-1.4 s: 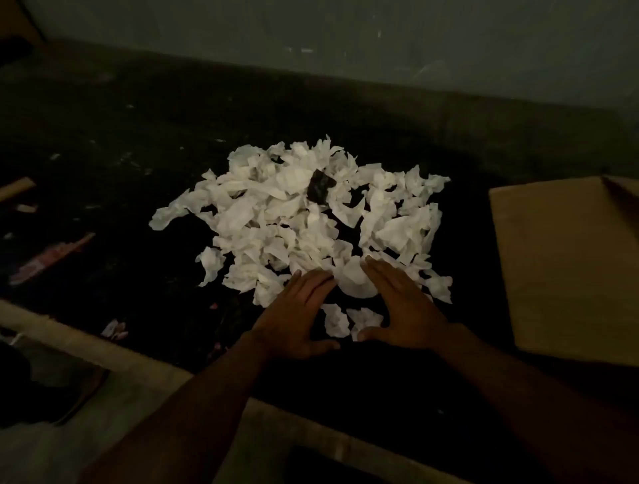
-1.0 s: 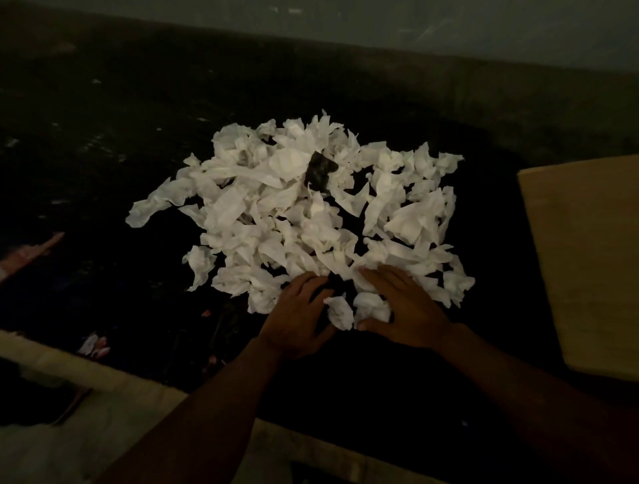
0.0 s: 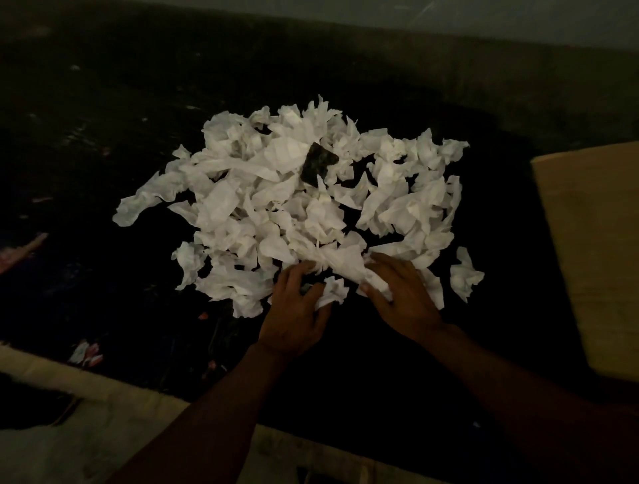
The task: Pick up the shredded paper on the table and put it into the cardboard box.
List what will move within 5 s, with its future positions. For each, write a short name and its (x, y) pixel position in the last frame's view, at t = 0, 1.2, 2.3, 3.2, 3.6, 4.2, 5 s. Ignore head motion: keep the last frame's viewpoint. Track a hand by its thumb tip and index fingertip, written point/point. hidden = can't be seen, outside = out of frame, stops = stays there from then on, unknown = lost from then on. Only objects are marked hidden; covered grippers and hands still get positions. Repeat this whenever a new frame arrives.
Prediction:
bunch of shredded white paper: (347, 271) (527, 127) outside (585, 303) (585, 303) hidden hidden
left hand: (331, 298)/(325, 285) (542, 120)/(532, 31) outside outside outside/(623, 195) (364, 281)/(356, 245) (401, 257)/(386, 193)
right hand: (364, 283)/(366, 261) (593, 158)/outside outside outside outside (420, 280)/(440, 235) (399, 238)/(428, 196)

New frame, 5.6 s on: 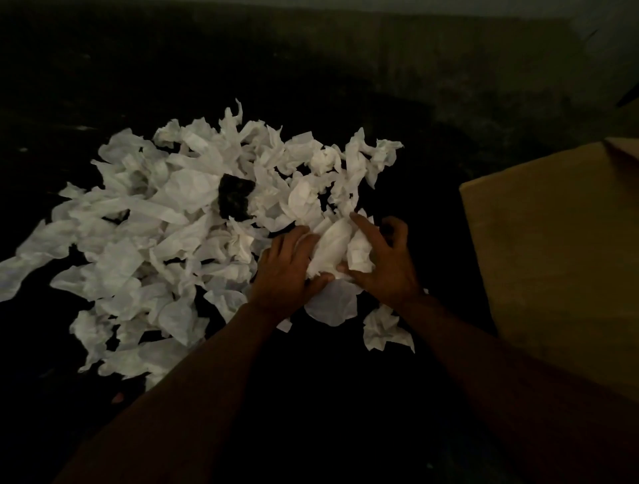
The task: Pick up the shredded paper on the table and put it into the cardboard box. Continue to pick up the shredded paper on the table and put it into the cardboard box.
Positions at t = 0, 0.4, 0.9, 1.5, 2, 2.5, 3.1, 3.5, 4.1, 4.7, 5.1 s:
bunch of shredded white paper: (339, 247) (340, 251) (332, 248) (339, 173) outside outside outside outside stops
left hand: (331, 268)/(318, 234) (331, 270)/(334, 241) (329, 262)/(319, 242) (318, 195)/(294, 158) outside outside outside outside outside (506, 208)/(466, 145) (183, 321)/(157, 278)
right hand: (338, 264)/(355, 216) (351, 259)/(362, 244) (352, 259)/(362, 247) (349, 178)/(379, 179) outside outside outside outside outside (568, 187)/(557, 115) (249, 306)/(250, 243)

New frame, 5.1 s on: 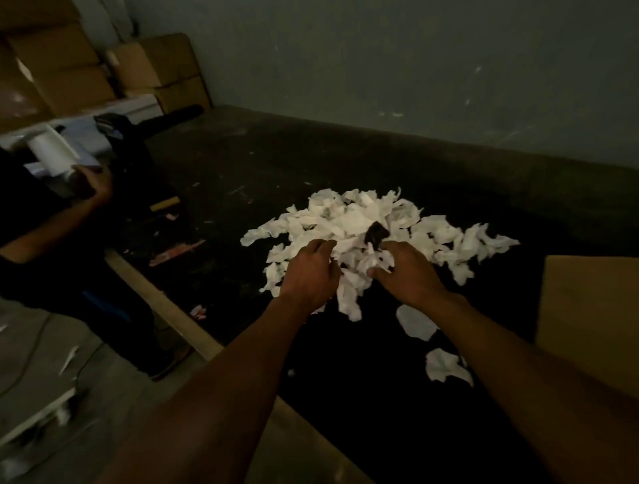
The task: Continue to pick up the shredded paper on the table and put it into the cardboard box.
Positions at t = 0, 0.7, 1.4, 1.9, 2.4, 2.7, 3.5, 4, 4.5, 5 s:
bunch of shredded white paper: (294, 282) (294, 282) (317, 282) (322, 289) (325, 253) (350, 212) outside outside outside outside
left hand: (335, 261)/(332, 240) (309, 302)/(307, 269) (315, 297)/(303, 270) (306, 303)/(307, 271) (318, 272)/(314, 235) (347, 234)/(345, 191) outside outside outside outside
right hand: (367, 269)/(379, 243) (315, 287)/(325, 268) (341, 298)/(344, 271) (346, 292)/(346, 282) (349, 262)/(358, 248) (377, 227)/(388, 211) outside outside outside outside

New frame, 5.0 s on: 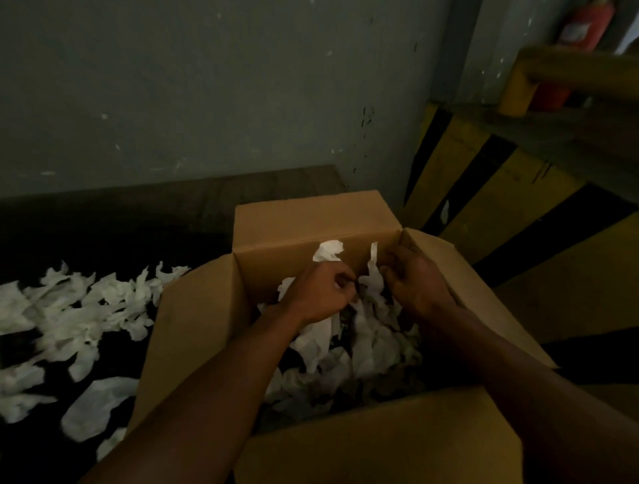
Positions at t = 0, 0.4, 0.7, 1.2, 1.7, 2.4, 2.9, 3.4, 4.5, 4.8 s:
bunch of shredded white paper: (354, 309) (346, 396) (346, 396) hidden hidden hidden hidden hidden hidden hidden
bunch of shredded white paper: outside outside outside outside outside outside (1, 451) (13, 441) outside outside
bunch of shredded white paper: (97, 407) (97, 407) (97, 407) (97, 407) (97, 407) (97, 407) (96, 406) (85, 422) outside outside
left hand: (351, 283)/(358, 280) (296, 283)/(284, 258) (133, 352)/(99, 307) outside outside outside (26, 448)/(27, 412) (10, 446)/(0, 460) outside outside
right hand: (380, 267)/(383, 251) (334, 265)/(344, 240) (181, 310)/(198, 266) outside outside (39, 462)/(84, 388) (69, 435)/(99, 409) (72, 430)/(87, 424) outside outside

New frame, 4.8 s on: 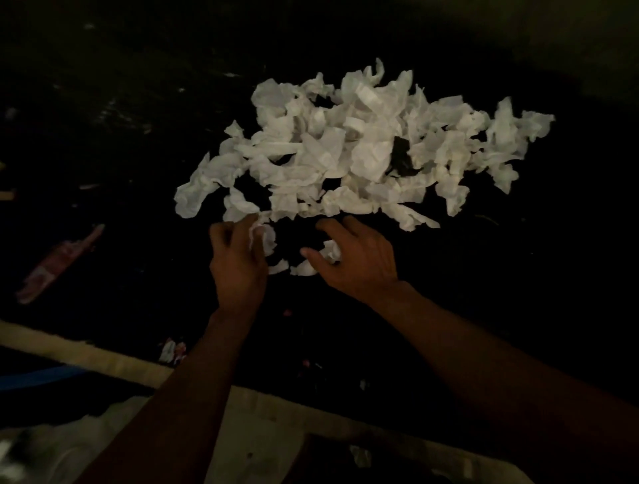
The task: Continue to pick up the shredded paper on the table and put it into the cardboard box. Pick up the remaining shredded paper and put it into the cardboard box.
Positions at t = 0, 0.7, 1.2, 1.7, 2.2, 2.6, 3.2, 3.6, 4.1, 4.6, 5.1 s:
bunch of shredded white paper: (262, 239) (280, 262) (520, 154) outside outside outside hidden hidden hidden hidden hidden
bunch of shredded white paper: (326, 254) (336, 265) (618, 189) outside outside outside hidden hidden hidden hidden hidden
bunch of shredded white paper: (225, 185) (225, 185) (225, 185) (225, 185) (225, 185) (225, 185) (225, 185) (225, 185) (225, 185) (225, 185) (250, 187)
left hand: (258, 232)/(253, 221) (286, 246)/(282, 251) (575, 157)/(547, 123) outside outside outside outside (463, 255)/(438, 223) (255, 278)/(233, 225) (261, 233)/(213, 168) (267, 212)/(231, 155)
right hand: (305, 247)/(321, 228) (321, 260)/(332, 246) (611, 173)/outside outside outside outside outside (553, 253)/(546, 214) (302, 264)/(310, 220) (270, 205)/(274, 154) (265, 199)/(275, 159)

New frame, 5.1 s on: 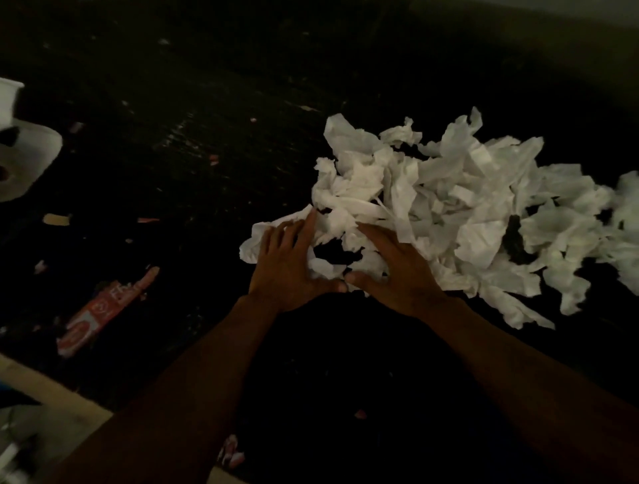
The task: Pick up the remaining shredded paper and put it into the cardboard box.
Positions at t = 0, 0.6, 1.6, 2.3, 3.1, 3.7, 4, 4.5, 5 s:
bunch of shredded white paper: (329, 250) (338, 246) outside hidden outside outside outside outside hidden
left hand: (346, 282)/(311, 208) (324, 265)/(317, 229) (605, 271)/(632, 139) unknown
right hand: (350, 271)/(363, 220) (347, 265)/(355, 246) outside unknown

